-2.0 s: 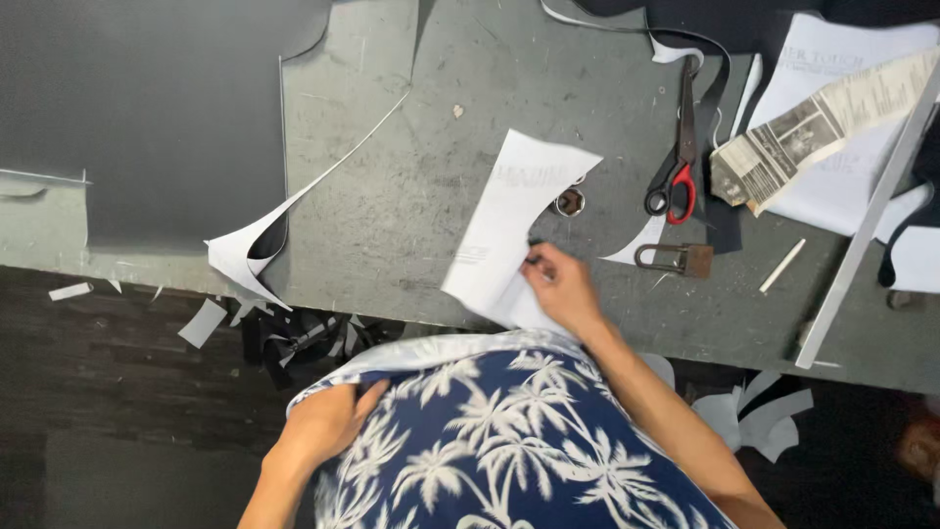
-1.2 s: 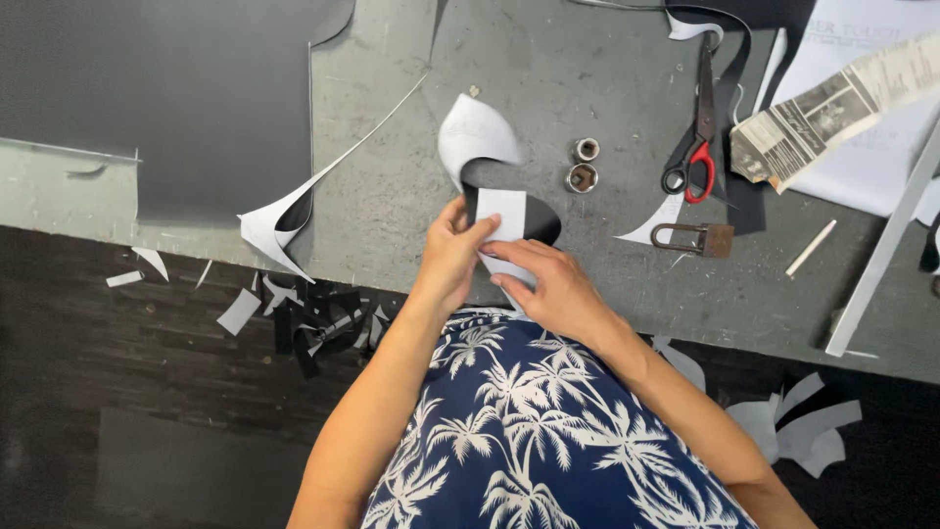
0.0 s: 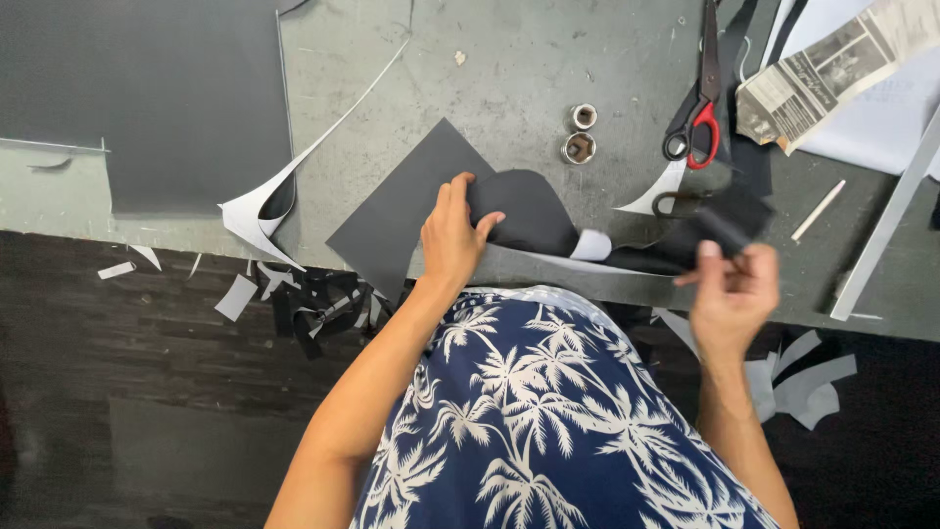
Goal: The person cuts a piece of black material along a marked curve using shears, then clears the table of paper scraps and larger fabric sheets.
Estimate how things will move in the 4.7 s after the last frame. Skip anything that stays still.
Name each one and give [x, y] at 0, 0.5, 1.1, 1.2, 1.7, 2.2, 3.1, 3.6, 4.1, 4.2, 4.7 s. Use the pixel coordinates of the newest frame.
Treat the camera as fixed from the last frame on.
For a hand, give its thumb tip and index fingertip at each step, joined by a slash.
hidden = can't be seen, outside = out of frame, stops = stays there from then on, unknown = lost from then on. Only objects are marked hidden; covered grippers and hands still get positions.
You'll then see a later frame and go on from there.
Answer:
black leather piece with white backing: [492, 213] [482, 206] [508, 187] [510, 178] [481, 175] [488, 179] [482, 169] [475, 172] [492, 175] [499, 175] [493, 169]
large metal socket: [579, 147] [579, 147] [579, 147] [579, 147] [583, 147] [543, 251] [531, 260] [570, 188] [631, 138] stops
small metal socket: [583, 116] [583, 116] [583, 116] [583, 116] [575, 121] [520, 247] [506, 247] [545, 180] [604, 126] stops
left hand: [501, 214]/[470, 177] [423, 199]/[396, 176] [431, 190]/[408, 194] [432, 183]/[409, 190] [429, 194]/[416, 146] [437, 203]/[421, 156] [432, 197]/[419, 151] stops
right hand: [705, 247]/[718, 246] [659, 360]/[668, 383] [586, 223]/[614, 200] [595, 207]/[621, 182] [563, 142]/[579, 101] [524, 268]/[508, 250] [520, 283]/[517, 228] [557, 203]/[562, 172] [587, 235]/[599, 194] [603, 255]/[603, 216] [622, 280]/[622, 246]

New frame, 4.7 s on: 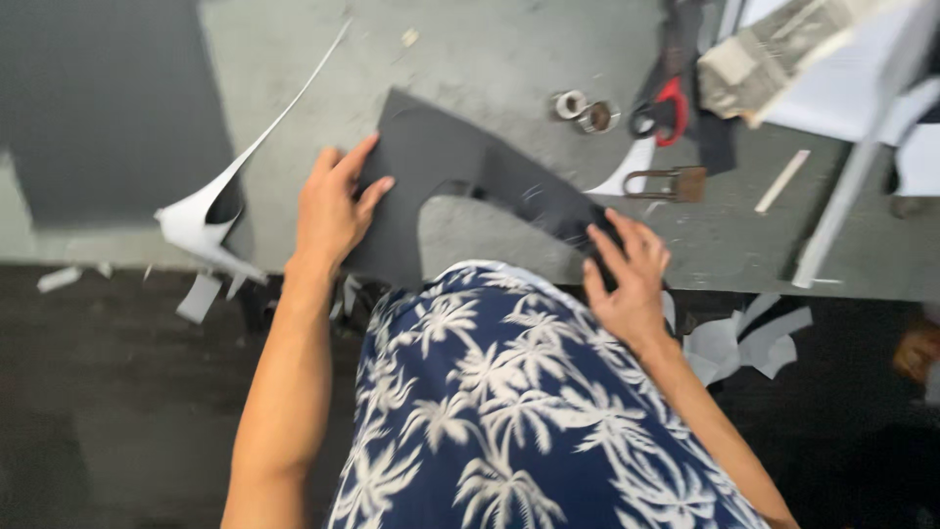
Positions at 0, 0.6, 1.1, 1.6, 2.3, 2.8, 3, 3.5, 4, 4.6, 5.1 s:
black leather piece with white backing: [455, 159] [444, 163] [446, 163] [421, 163] [418, 164] [419, 164] [419, 165] [420, 165] [419, 164] [429, 170] [429, 170]
large metal socket: [596, 116] [596, 116] [596, 116] [596, 116] [596, 116] [596, 116] [596, 116] [596, 116] [599, 119] [526, 84] [379, 137]
left hand: [390, 185]/[372, 138] [376, 175]/[366, 138] [366, 202]/[334, 166] [327, 191]/[305, 167] [365, 197]/[333, 166] [368, 196]/[337, 163] [368, 196]/[337, 163] [368, 196]/[343, 161] stops
right hand: [594, 266]/[593, 232] [542, 209]/[564, 176] [565, 214]/[578, 177] [541, 238]/[540, 208] [506, 206]/[523, 201] [508, 207]/[524, 199] [510, 204]/[523, 198] [504, 210]/[523, 198] [578, 143]/[593, 82] [498, 103]/[519, 49] [384, 162]/[354, 110]

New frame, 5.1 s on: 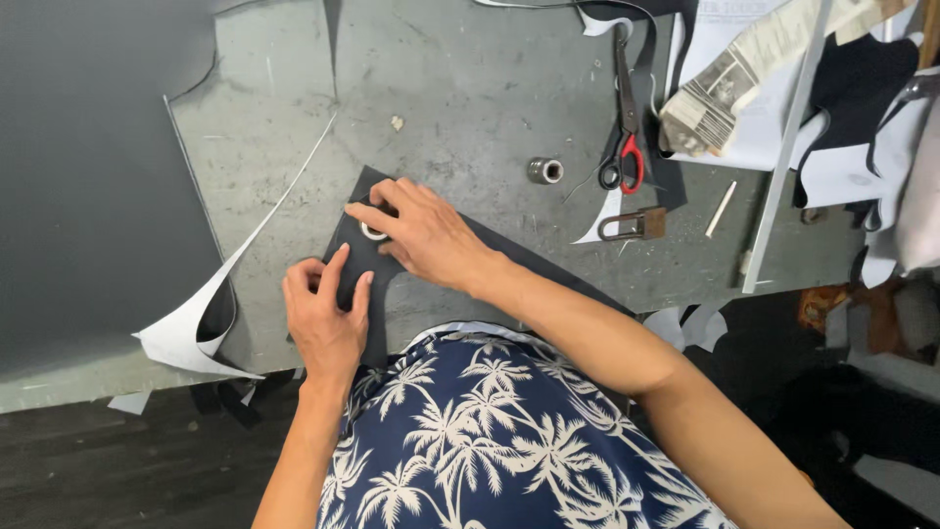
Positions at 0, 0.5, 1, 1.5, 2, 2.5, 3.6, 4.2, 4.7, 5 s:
small metal socket: [545, 170] [545, 170] [542, 167] [462, 239] [460, 238] [460, 238] hidden hidden hidden hidden
red and black handled shears: [626, 129] [626, 129] [626, 129] [626, 129] [630, 132] [638, 144] [446, 339] [446, 338] [455, 346] [486, 350]
left hand: [367, 276]/[344, 247] [439, 275]/[432, 252] [477, 268]/[456, 248] [481, 271]/[433, 236] [487, 273]/[459, 222] [484, 273]/[493, 255] [479, 267]/[503, 260] stops
right hand: [386, 249]/[355, 208] [607, 197]/[616, 174] [539, 184]/[542, 151] [468, 256]/[455, 227] [614, 178]/[623, 151] [644, 178]/[651, 131] [390, 370]/[406, 360] [391, 363]/[409, 359] [407, 384]/[419, 372] [462, 402]/[467, 380]

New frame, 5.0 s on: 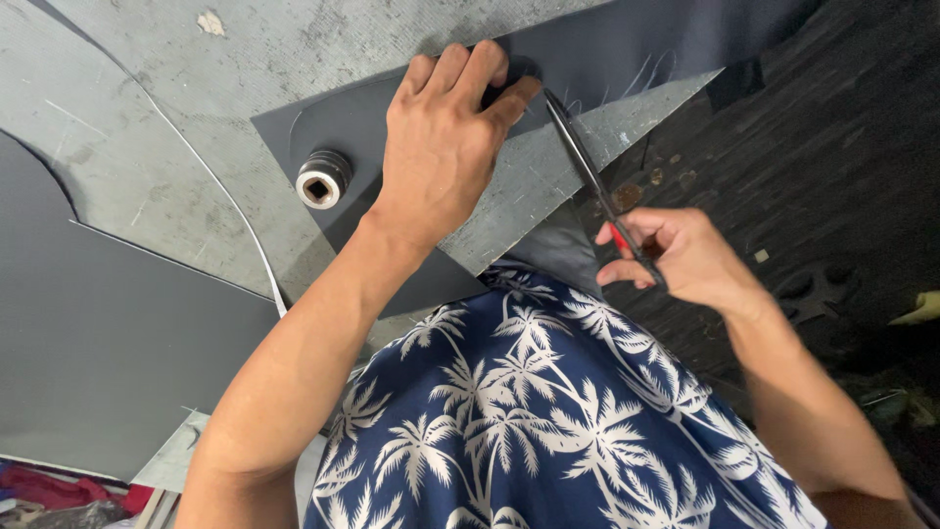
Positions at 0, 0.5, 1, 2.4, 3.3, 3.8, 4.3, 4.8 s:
red and black handled shears: [602, 198] [602, 193] [519, 228] [778, 143] [722, 117] [637, 117] [637, 85] [624, 80]
left hand: [506, 116]/[531, 78] [506, 114]/[533, 78] [513, 118]/[539, 82] [596, 67]/[613, 9] [517, 56]/outside [504, 90]/[494, 36] [513, 86]/[508, 25] [501, 102]/[492, 38]
right hand: [603, 276]/[599, 243] [601, 271]/[599, 241] [481, 284]/[489, 277] [738, 231]/[765, 206] [719, 214]/[744, 182] [668, 190]/[680, 162] [674, 162]/[683, 133] [678, 150]/[685, 120]

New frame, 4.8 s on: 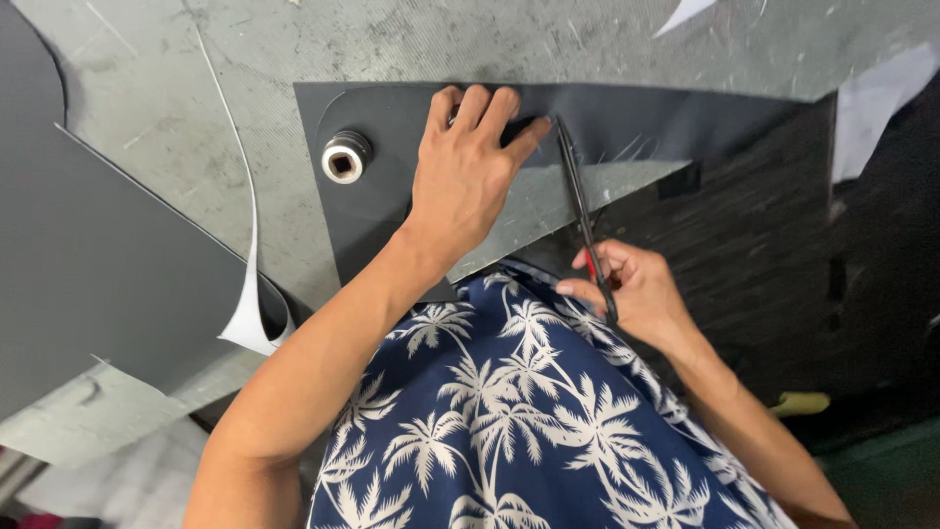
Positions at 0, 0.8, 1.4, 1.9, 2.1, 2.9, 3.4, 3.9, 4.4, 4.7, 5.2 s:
red and black handled shears: [583, 220] [599, 224] [594, 237] [595, 233] [591, 232] [591, 228] [590, 206] [579, 192] [569, 183] [559, 176] [561, 175]
left hand: [509, 157]/[545, 116] [509, 168]/[522, 133] [497, 188]/[466, 86] [490, 197]/[449, 114] [495, 200]/[460, 121] [499, 202]/[470, 131] [501, 203]/[465, 140] [503, 199]/[459, 154] [500, 206]/[464, 167] stops
right hand: [563, 289]/[577, 274] [598, 292]/[604, 275] [598, 300]/[599, 283] [598, 299]/[606, 278] [597, 300]/[606, 278] [595, 296]/[602, 268] [591, 283]/[603, 253] [580, 269]/[590, 238] [572, 264]/[585, 231] [564, 259]/[576, 223] [567, 262]/[574, 223]

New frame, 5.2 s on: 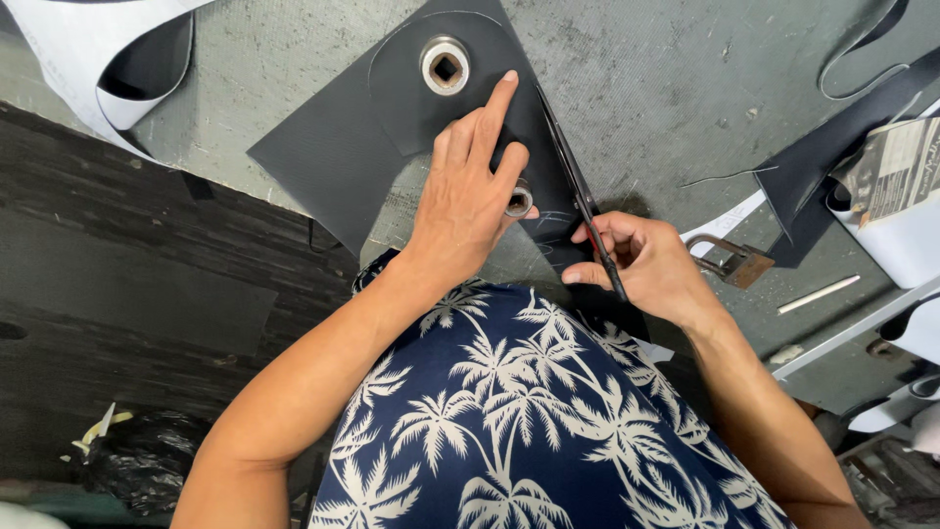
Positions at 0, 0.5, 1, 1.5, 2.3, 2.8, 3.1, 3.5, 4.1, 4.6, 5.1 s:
red and black handled shears: [583, 203] [584, 201] [581, 194] [580, 179] [596, 129] [616, 97] [630, 81] [666, 181] [659, 204] [585, 259] [589, 222]
left hand: [529, 209]/[516, 162] [531, 209]/[516, 164] [529, 208]/[515, 164] [531, 211]/[515, 162] [511, 183]/[512, 155] [509, 182]/[513, 154] [510, 179]/[515, 153] [543, 206]/[530, 159] [548, 205]/[535, 154] [545, 201]/[535, 152] [541, 202]/[532, 156]
right hand: [567, 277]/[578, 247] [568, 274]/[576, 245] [563, 264]/[577, 238] [563, 247]/[578, 220] [596, 209]/[610, 180] [633, 176]/[639, 138] [655, 165]/[671, 126] [639, 258]/[672, 206] [633, 249]/[680, 220] [566, 322]/[566, 295] [559, 272]/[563, 257]

